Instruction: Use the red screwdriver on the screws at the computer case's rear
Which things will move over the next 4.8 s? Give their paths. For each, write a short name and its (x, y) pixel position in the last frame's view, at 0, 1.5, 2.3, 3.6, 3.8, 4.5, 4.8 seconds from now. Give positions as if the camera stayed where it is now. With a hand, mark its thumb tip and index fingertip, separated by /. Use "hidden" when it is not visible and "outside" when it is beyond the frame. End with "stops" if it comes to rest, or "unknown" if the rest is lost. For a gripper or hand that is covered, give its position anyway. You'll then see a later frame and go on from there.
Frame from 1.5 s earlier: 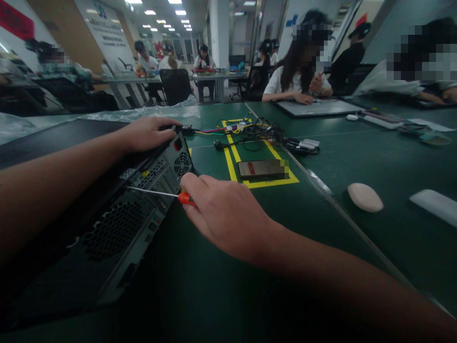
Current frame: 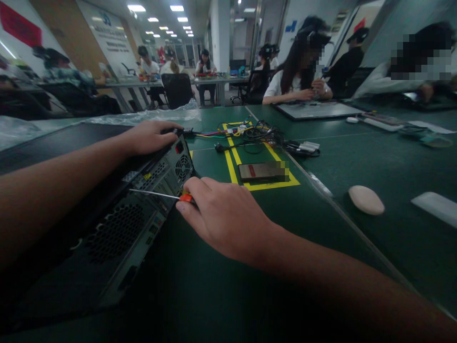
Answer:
red-handled screwdriver: (181, 198) (181, 198) (182, 199) (215, 220) (211, 228) (203, 208) (204, 208)
right hand: (175, 201)/(183, 198) (185, 196)/(179, 193) (184, 196)/(178, 193) (209, 238)/(215, 224) (203, 239)/(215, 232) (200, 214)/(207, 208) (200, 214)/(208, 210)

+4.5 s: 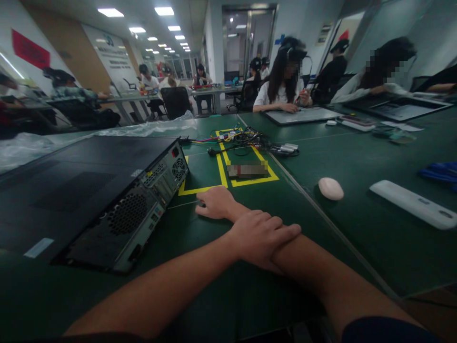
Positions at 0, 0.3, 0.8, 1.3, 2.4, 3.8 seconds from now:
red-handled screwdriver: (198, 202) (198, 201) (199, 200) (198, 196) (185, 195) (181, 191)
left hand: (287, 268)/(299, 226) (287, 264)/(297, 231) (314, 257)/(317, 243) (268, 279)/(284, 252) (177, 151)/(187, 135) (175, 146)/(183, 137)
right hand: (195, 206)/(201, 202) (195, 206)/(202, 204) (197, 206)/(201, 204) (204, 201)/(196, 195) (186, 200)/(180, 197) (179, 195)/(181, 192)

